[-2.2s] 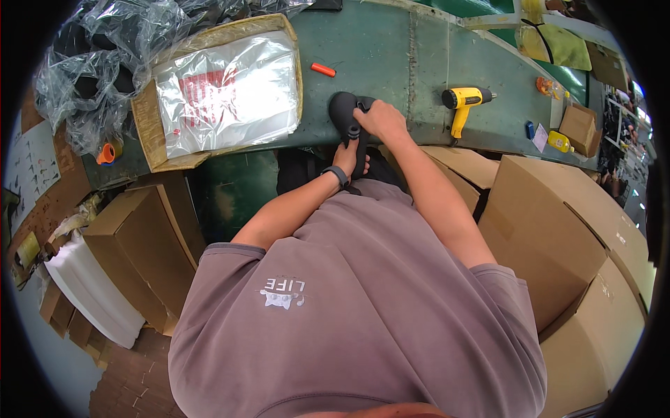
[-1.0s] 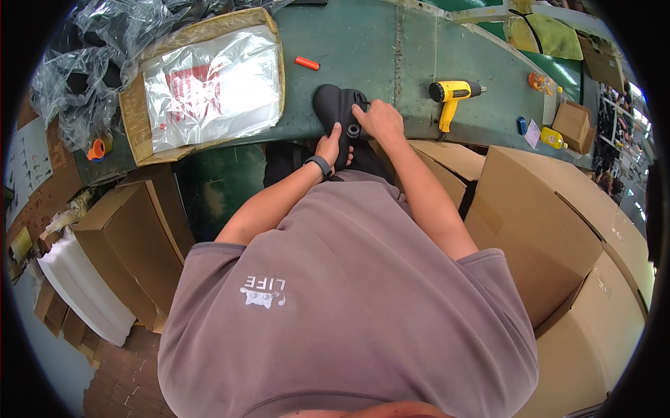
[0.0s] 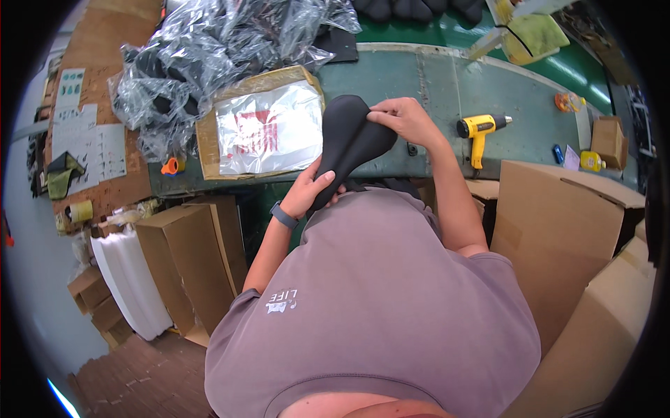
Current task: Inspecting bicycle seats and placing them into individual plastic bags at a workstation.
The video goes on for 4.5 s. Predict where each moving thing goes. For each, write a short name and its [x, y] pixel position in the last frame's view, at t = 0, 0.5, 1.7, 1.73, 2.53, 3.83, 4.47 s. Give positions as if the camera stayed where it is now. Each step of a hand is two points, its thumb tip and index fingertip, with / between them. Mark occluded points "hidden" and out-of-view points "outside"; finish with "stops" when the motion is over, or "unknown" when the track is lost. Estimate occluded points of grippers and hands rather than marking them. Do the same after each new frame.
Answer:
black bicycle seat: [351, 138] [381, 156] [237, 97] [222, 95] hidden hidden hidden
clear plastic bag with red print: hidden [273, 124] [222, 109] [214, 110] hidden hidden hidden
black bicycle seat: hidden hidden hidden hidden outside [392, 82] [259, 113]
left hand: [337, 173]/[338, 154] [324, 130]/[318, 129] [204, 176]/[208, 158] [208, 167]/[209, 141] [243, 117]/[242, 120] [312, 142]/[313, 129] [255, 43]/[260, 40]
right hand: [377, 116]/[375, 104] [372, 158]/[379, 154] [245, 130]/[250, 107] [233, 130]/[237, 101] [397, 106]/[405, 103] [390, 105]/[411, 104] [331, 130]/[279, 161]

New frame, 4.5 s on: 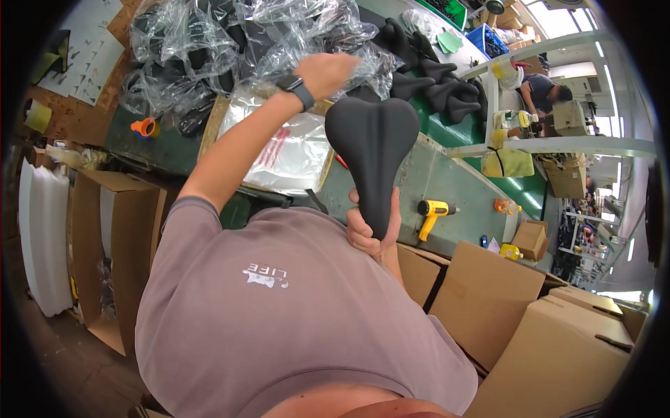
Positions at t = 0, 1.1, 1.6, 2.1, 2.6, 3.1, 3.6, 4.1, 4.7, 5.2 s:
black bicycle seat: [372, 152] [293, 168] [223, 74] [227, 26] hidden hidden hidden hidden hidden hidden
clear plastic bag with red print: [281, 146] [266, 136] [226, 76] [221, 18] hidden hidden hidden hidden hidden hidden
black bicycle seat: [489, 104] [489, 104] [489, 104] [489, 104] [489, 104] [466, 105] [380, 168] stops
black bicycle seat: [426, 87] [426, 87] [426, 87] [426, 87] [426, 87] [426, 87] [404, 114] [385, 140] stops
black bicycle seat: [465, 92] [465, 92] [465, 92] [465, 92] [465, 92] [465, 92] [465, 92] [465, 92] [443, 92] [446, 112]
black bicycle seat: [406, 52] [406, 52] [406, 52] [406, 52] [406, 52] [406, 52] [406, 52] [399, 54] [422, 85] [410, 147]
black bicycle seat: [442, 70] [442, 70] [442, 70] [442, 70] [442, 70] [442, 70] [442, 70] [437, 76] [439, 101] [399, 131]
black bicycle seat: hidden hidden hidden hidden [466, 84] [466, 84] [466, 84] [466, 84] [466, 84] [447, 85]
left hand: [353, 78]/[351, 75] [279, 145]/[281, 141] [243, 110]/[238, 92] [195, 25]/[191, 22] [337, 181]/[339, 170] [396, 128]/[403, 114] [398, 128]/[406, 119] [398, 42]/[383, 32] [430, 80]/[421, 78] [415, 114]/[408, 124]
right hand: [399, 189]/[355, 194] [302, 189]/[309, 156] [259, 148]/[258, 113] [358, 204]/[367, 193] [433, 117]/[445, 118] [440, 111]/[446, 122] [444, 99]/[452, 96] [425, 73]/[439, 85] [458, 97]/[463, 100] [464, 81]/[478, 92]

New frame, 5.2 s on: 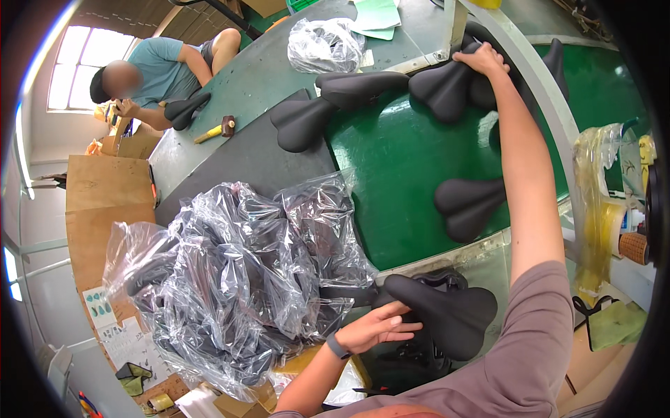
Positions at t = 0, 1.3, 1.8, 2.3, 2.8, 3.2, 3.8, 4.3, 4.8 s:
black bicycle seat: [445, 311] [458, 324] [458, 324] [458, 324] hidden hidden hidden hidden hidden
black bicycle seat: [445, 86] [445, 173] [445, 173] hidden hidden hidden hidden hidden hidden
black bicycle seat: [361, 88] [373, 97] [397, 160] [387, 275] [366, 405] outside outside outside outside
black bicycle seat: [301, 120] [301, 120] [301, 120] [367, 249] [428, 379] [438, 379] hidden hidden hidden
black bicycle seat: [484, 89] [490, 89] [466, 139] [443, 201] [437, 200] [437, 200] [437, 200] hidden hidden
black bicycle seat: [533, 123] [533, 123] [520, 202] [509, 226] [484, 232] [484, 232] [484, 232] hidden hidden
left hand: [402, 316]/[414, 306] [343, 120]/[341, 82] [376, 189]/[383, 148] [392, 317]/[369, 282] [389, 407]/[368, 394] outside outside outside outside
right hand: [457, 56]/[491, 45] [482, 80]/[497, 64] [460, 147]/[467, 119] [446, 209]/[437, 182] [453, 361]/[464, 335] [456, 350]/[465, 324] outside outside outside

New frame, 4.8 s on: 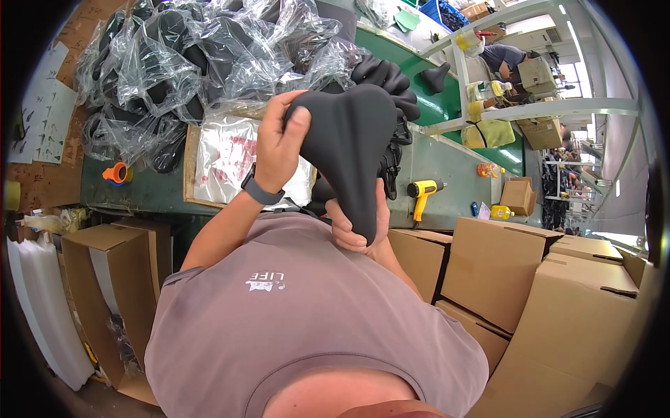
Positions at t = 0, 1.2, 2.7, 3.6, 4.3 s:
black bicycle seat: [349, 144] [347, 190] [88, 149] hidden hidden
black bicycle seat: hidden hidden hidden [388, 179] [355, 183]
clear plastic bag with red print: [236, 159] [253, 160] [96, 144] hidden hidden
left hand: [306, 108]/[310, 93] [286, 166]/[286, 166] [106, 131]/[103, 134] [285, 164]/[287, 156] [365, 147]/[367, 132]
right hand: [385, 178]/[334, 183] [343, 215]/[347, 207] [336, 196]/[340, 172] [389, 210]/[370, 198] [376, 178]/[331, 196]

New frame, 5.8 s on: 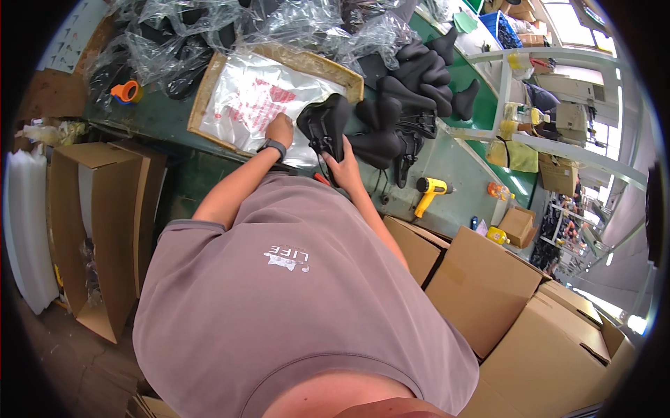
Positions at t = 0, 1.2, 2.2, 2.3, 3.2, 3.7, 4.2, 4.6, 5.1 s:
black bicycle seat: [377, 146] [377, 146] [418, 148] [419, 147] [422, 136] [395, 152] [419, 168] [358, 157] [306, 135]
black bicycle seat: [325, 125] [103, 56] hidden hidden hidden hidden hidden hidden hidden
clear plastic bag with red print: [264, 104] [112, 56] hidden hidden hidden hidden hidden hidden hidden
left hand: [288, 117]/[287, 119] [131, 31]/[130, 35] [371, 152]/[375, 129] [376, 158]/[379, 137] [376, 164]/[375, 150] [439, 125]/[456, 109] [306, 136]/[298, 133] [303, 129]/[300, 130] [298, 117]/[296, 118]
right hand: [329, 156]/[345, 135] [332, 158]/[337, 138] [426, 131]/[425, 131] [434, 123]/[429, 127] [402, 162]/[383, 130] [411, 188]/[370, 198] [414, 212]/[381, 206] [346, 182]/[351, 181] [314, 157]/[326, 130]

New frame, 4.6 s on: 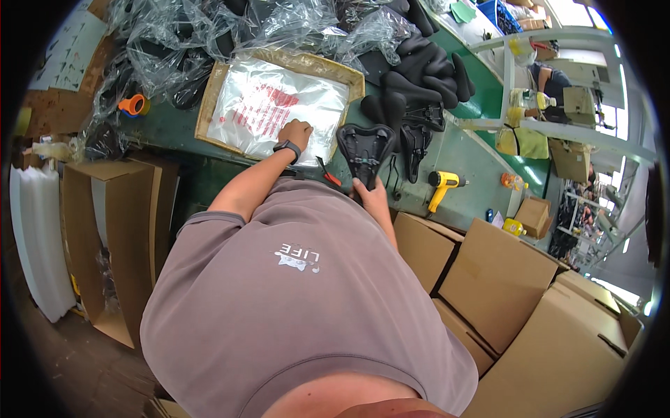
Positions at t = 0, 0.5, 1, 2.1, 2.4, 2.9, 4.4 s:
black bicycle seat: [365, 152] [313, 134] [306, 108] [89, 67] hidden hidden hidden
black bicycle seat: [385, 108] [385, 108] [385, 108] hidden hidden [387, 116] [431, 167]
clear plastic bag with red print: [277, 110] [267, 105] [257, 101] [100, 62] hidden hidden hidden
clear plastic bag with red print: hidden hidden hidden [278, 111] [343, 83] [341, 92] [276, 108]
left hand: [310, 128]/[307, 129] [301, 116]/[299, 117] [199, 122]/[219, 116] [108, 63]/[127, 57] [337, 111]/[338, 90] [317, 102]/[329, 89] [314, 132]/[307, 130]
right hand: [355, 177]/[361, 176] [322, 155]/[332, 127] [331, 113]/[308, 133] [347, 142]/[341, 141] [383, 139]/[382, 140] [388, 144]/[403, 139] [420, 213]/[396, 193]

